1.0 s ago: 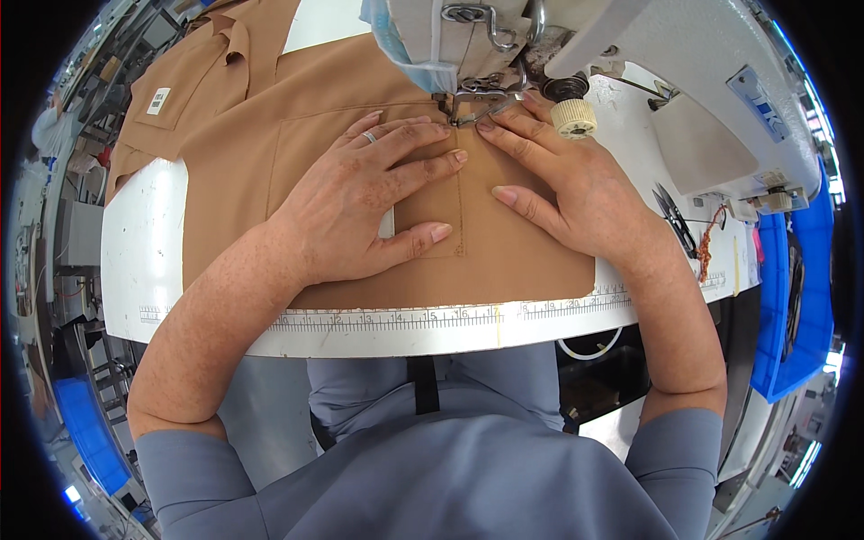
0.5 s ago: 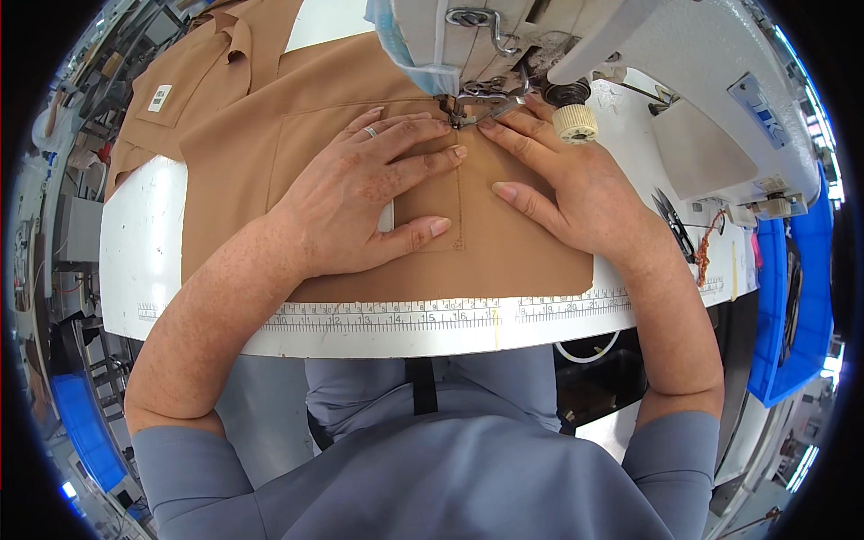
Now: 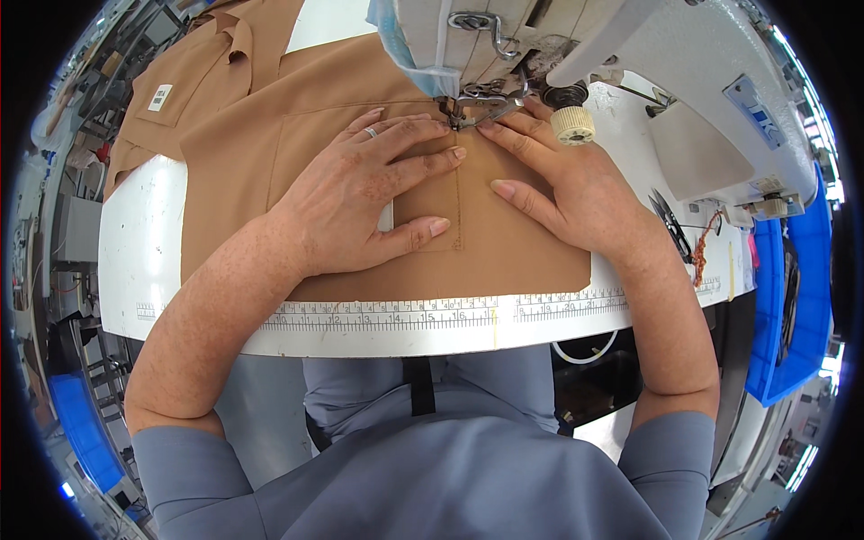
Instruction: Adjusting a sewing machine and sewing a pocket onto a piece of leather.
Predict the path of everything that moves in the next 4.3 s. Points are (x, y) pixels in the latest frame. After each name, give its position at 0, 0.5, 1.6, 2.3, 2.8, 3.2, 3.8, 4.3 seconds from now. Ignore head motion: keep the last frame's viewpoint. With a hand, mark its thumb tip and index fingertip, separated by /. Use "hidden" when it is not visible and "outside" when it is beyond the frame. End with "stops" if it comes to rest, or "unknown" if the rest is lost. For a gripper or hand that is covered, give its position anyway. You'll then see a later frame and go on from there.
brown leather panel with pocket: (385, 148) (384, 143) (383, 141) (380, 140) (374, 163) (369, 230) (383, 289) (383, 289)
left hand: (429, 224)/(454, 155) (427, 217)/(452, 150) (428, 217)/(453, 149) (430, 208)/(451, 143) (427, 244)/(449, 177) (425, 336)/(458, 262) (430, 339)/(419, 297) (473, 260)/(461, 249)
right hand: (495, 189)/(488, 126) (496, 185)/(494, 123) (571, 68)/(538, 103) (610, 179)/(600, 192) (492, 150)/(480, 141) (516, 165)/(495, 148) (619, 249)/(621, 218) (681, 221)/(681, 204)

